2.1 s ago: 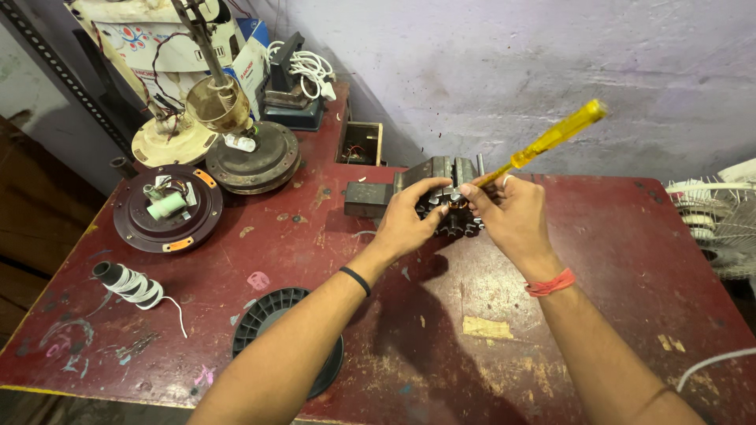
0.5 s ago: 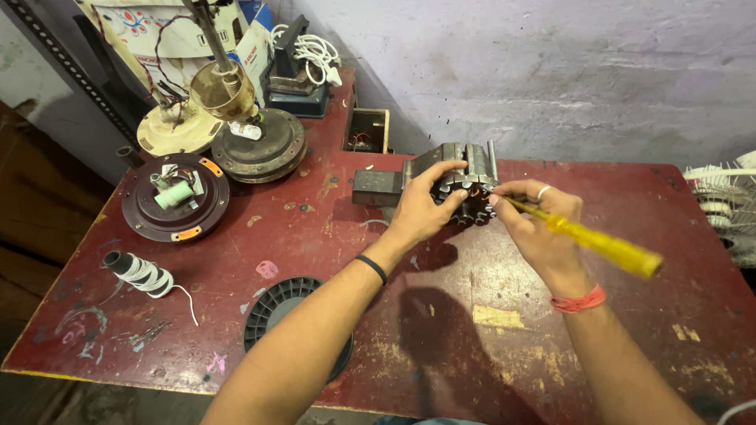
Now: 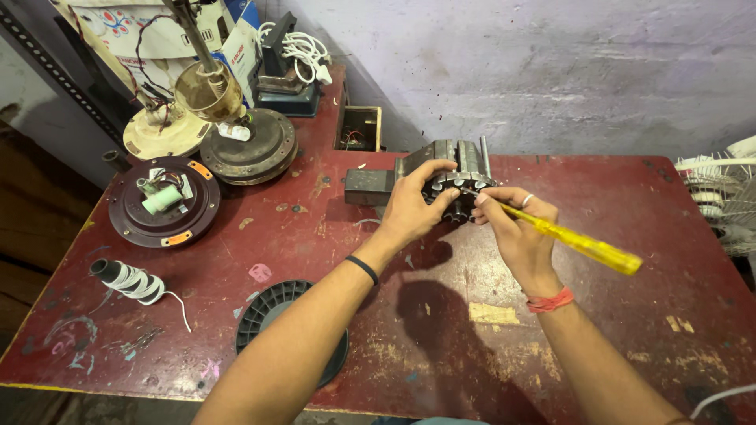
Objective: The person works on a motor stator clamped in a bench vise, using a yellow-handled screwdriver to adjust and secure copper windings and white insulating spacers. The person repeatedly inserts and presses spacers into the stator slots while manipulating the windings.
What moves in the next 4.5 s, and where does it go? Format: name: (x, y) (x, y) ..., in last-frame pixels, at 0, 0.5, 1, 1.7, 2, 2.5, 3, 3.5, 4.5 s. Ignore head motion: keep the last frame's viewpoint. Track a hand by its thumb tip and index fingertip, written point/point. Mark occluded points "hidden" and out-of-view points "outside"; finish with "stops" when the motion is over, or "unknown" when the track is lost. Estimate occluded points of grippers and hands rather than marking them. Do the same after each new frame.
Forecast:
yellow-handled screwdriver: (555, 231) (560, 216) (549, 235) (549, 233) (525, 232) (520, 236) (512, 238) (504, 244) (528, 241)
black plastic copper wire spool: (287, 329) (287, 329) (287, 329) (287, 329) (287, 329) (287, 329) (298, 329) (291, 331) (351, 291)
left hand: (457, 192)/(454, 165) (455, 191)/(455, 166) (454, 192)/(456, 165) (444, 191)/(447, 166) (449, 186)/(452, 156) (423, 201)/(415, 165) (357, 353)/(316, 263) (327, 339)/(303, 271) (378, 303)/(347, 220)
right hand: (486, 197)/(482, 193) (487, 191)/(484, 191) (481, 194)/(477, 193) (527, 242)/(531, 246) (515, 241)/(518, 240) (504, 235)/(510, 244) (498, 240)/(506, 250) (496, 245)/(510, 251) (451, 286)/(459, 249)

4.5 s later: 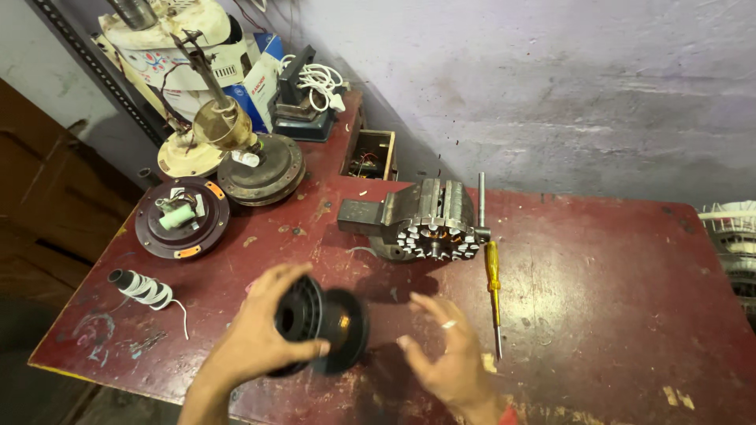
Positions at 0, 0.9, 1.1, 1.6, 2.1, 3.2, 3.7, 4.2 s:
black plastic copper wire spool: (319, 327) (357, 354) (331, 374) (283, 348) (280, 341) stops
left hand: (324, 350)/(308, 263) (261, 318)/(333, 284) (257, 353)/(312, 293) (310, 352)/(274, 287) (445, 264)/(423, 301) (426, 247)/(419, 263) (415, 233)/(416, 245) (411, 229)/(409, 245)
right hand: (408, 338)/(418, 301) (365, 366)/(361, 339) (392, 354)/(391, 352) (433, 404)/(421, 401) (455, 390)/(451, 373) (435, 251)/(436, 240) (433, 238)/(443, 226) (425, 245)/(422, 213)

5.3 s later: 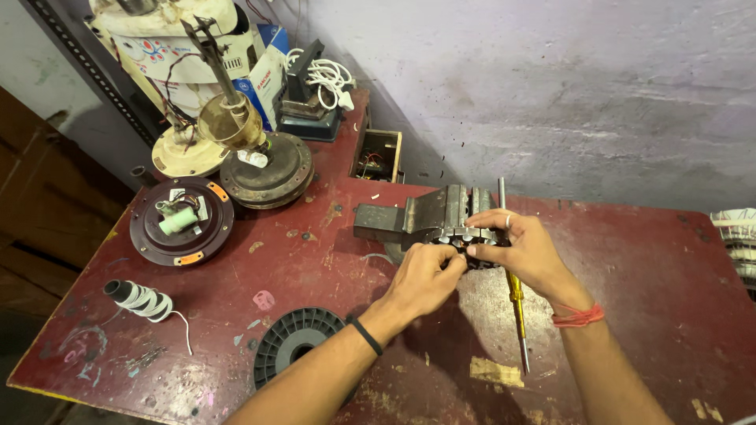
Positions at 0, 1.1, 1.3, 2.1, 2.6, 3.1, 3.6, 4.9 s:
yellow-handled screwdriver: (519, 309) (519, 309) (519, 309) (519, 309) (519, 309) (521, 305) (509, 314) (574, 234)
left hand: (462, 257)/(450, 273) (460, 251)/(449, 273) (464, 247)/(451, 270) (467, 256)/(454, 274) (476, 289)/(455, 305) (475, 279)/(458, 277) (457, 260)/(459, 222) (460, 265)/(466, 227)
right hand: (473, 253)/(467, 229) (466, 254)/(474, 233) (470, 253)/(474, 230) (474, 258)/(469, 233) (494, 295)/(500, 277) (512, 308)/(523, 291) (509, 359)/(506, 352) (484, 240)/(485, 241)

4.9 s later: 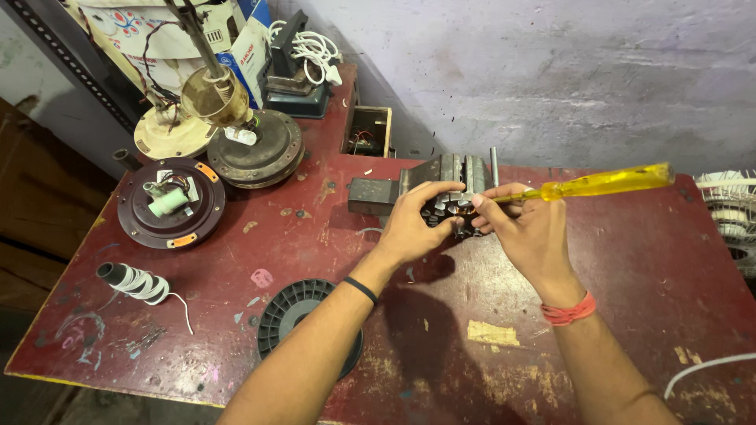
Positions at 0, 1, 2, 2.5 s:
yellow-handled screwdriver: (565, 189) (573, 261) (532, 284) (514, 288)
right hand: (480, 197)/(480, 199) (489, 237)/(488, 231) (485, 225)/(482, 221) (478, 224)/(478, 220)

